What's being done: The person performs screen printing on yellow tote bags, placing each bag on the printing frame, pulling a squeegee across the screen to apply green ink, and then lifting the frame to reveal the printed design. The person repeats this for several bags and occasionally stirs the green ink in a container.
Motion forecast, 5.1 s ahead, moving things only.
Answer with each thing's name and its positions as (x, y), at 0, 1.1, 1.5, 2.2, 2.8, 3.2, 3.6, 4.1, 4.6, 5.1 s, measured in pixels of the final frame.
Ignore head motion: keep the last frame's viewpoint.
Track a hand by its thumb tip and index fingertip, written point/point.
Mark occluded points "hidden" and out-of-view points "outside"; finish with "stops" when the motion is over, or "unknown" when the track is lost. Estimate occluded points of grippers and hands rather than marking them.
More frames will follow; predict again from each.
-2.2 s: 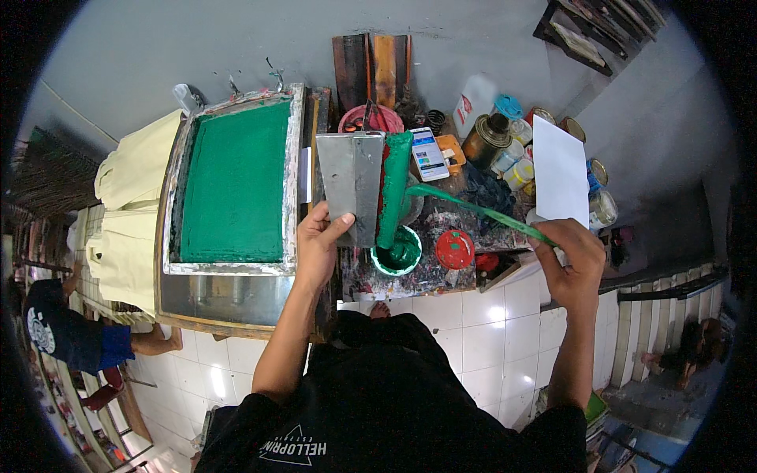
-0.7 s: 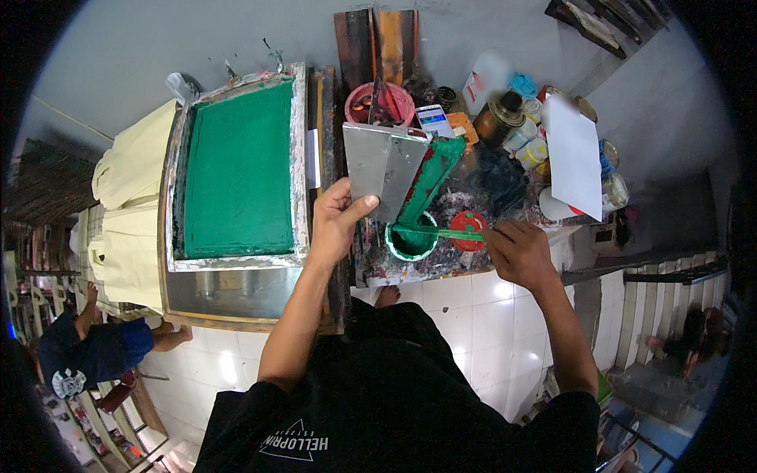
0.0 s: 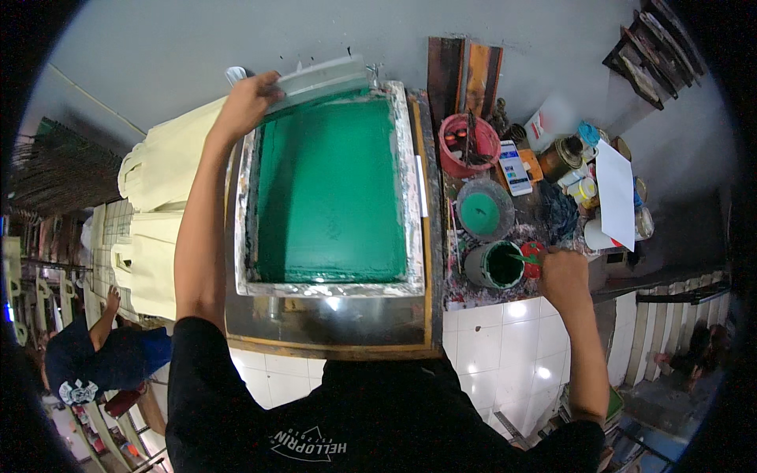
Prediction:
metal-handled squeegee: (317, 86) (331, 98) stops
green spatula: (523, 258) (542, 260) (539, 279) (569, 283) (429, 280) (374, 203) (389, 124) (316, 155) (351, 163) (309, 247)
white tub of green ink: (496, 265) (496, 265) (495, 277) (515, 289) (369, 267) (301, 205) (294, 198) (200, 232) (247, 210) (299, 218)
left hand: (279, 95)/(279, 81) (457, 249)/(457, 209) (491, 304)/(466, 263) (509, 301)/(502, 264) (378, 286)/(332, 235) (322, 242)/(275, 181) (303, 232)/(277, 182) (233, 270)/(189, 216) (272, 244)/(227, 186) (320, 241)/(269, 189)
right hand: (546, 273)/(547, 267) (535, 264)/(536, 253) (536, 287)/(536, 280) (568, 285)/(565, 281) (466, 281)/(458, 274) (446, 219)/(438, 213) (436, 137)/(431, 132) (306, 201)/(300, 184) (368, 173)/(369, 164) (326, 268)/(315, 252)

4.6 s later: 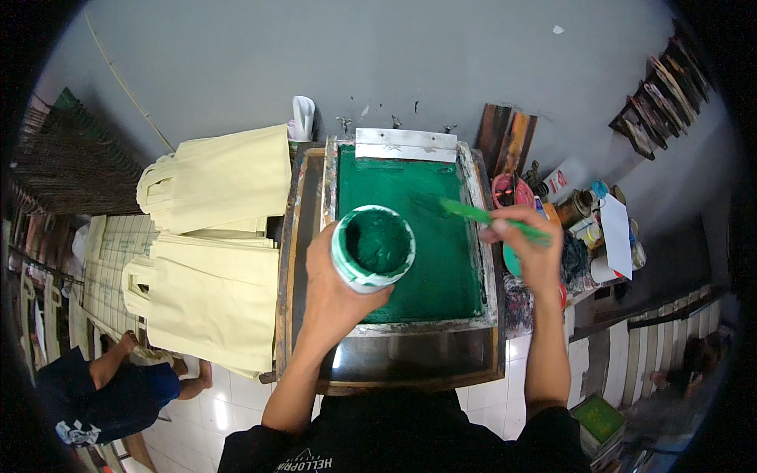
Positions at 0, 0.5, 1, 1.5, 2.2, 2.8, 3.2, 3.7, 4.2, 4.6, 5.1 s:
green spatula: (479, 215) (476, 283) (436, 269) (459, 220) (395, 205) (418, 220) (504, 197) (592, 263) (575, 281) (563, 283) (565, 286)
white tub of green ink: (373, 248) (411, 260) (397, 253) (396, 217) (307, 229) (303, 230) (405, 228) (547, 278) (538, 292) (527, 300) (537, 298)
left hand: (389, 284)/(343, 221) (411, 282)/(387, 230) (396, 273)/(376, 225) (403, 247)/(373, 196) (344, 271)/(301, 224) (339, 260)/(276, 211) (413, 258)/(376, 204) (551, 305)/(532, 259) (543, 313)/(531, 278) (536, 321)/(514, 287) (493, 351)/(487, 333)
right hand: (496, 225)/(493, 218) (483, 299)/(479, 287) (458, 266)/(449, 263) (516, 235)/(508, 229) (391, 245)/(389, 228) (440, 213)/(439, 213) (555, 194)/(544, 194) (590, 293)/(592, 267) (607, 311)/(604, 295) (599, 312)/(596, 298) (520, 291)/(507, 272)

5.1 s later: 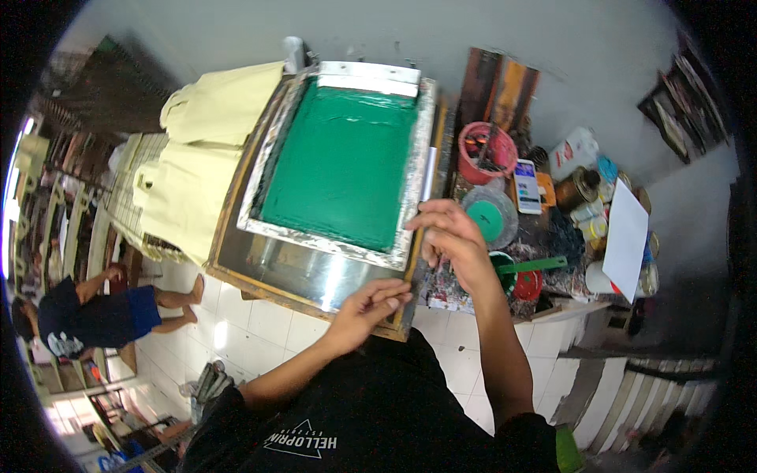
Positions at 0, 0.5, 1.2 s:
left hand: (396, 302)/(401, 281) (258, 259)/(266, 248) (243, 238)/(253, 236)
right hand: (432, 236)/(424, 209) (345, 200)/(343, 184) (528, 242)/(552, 232)

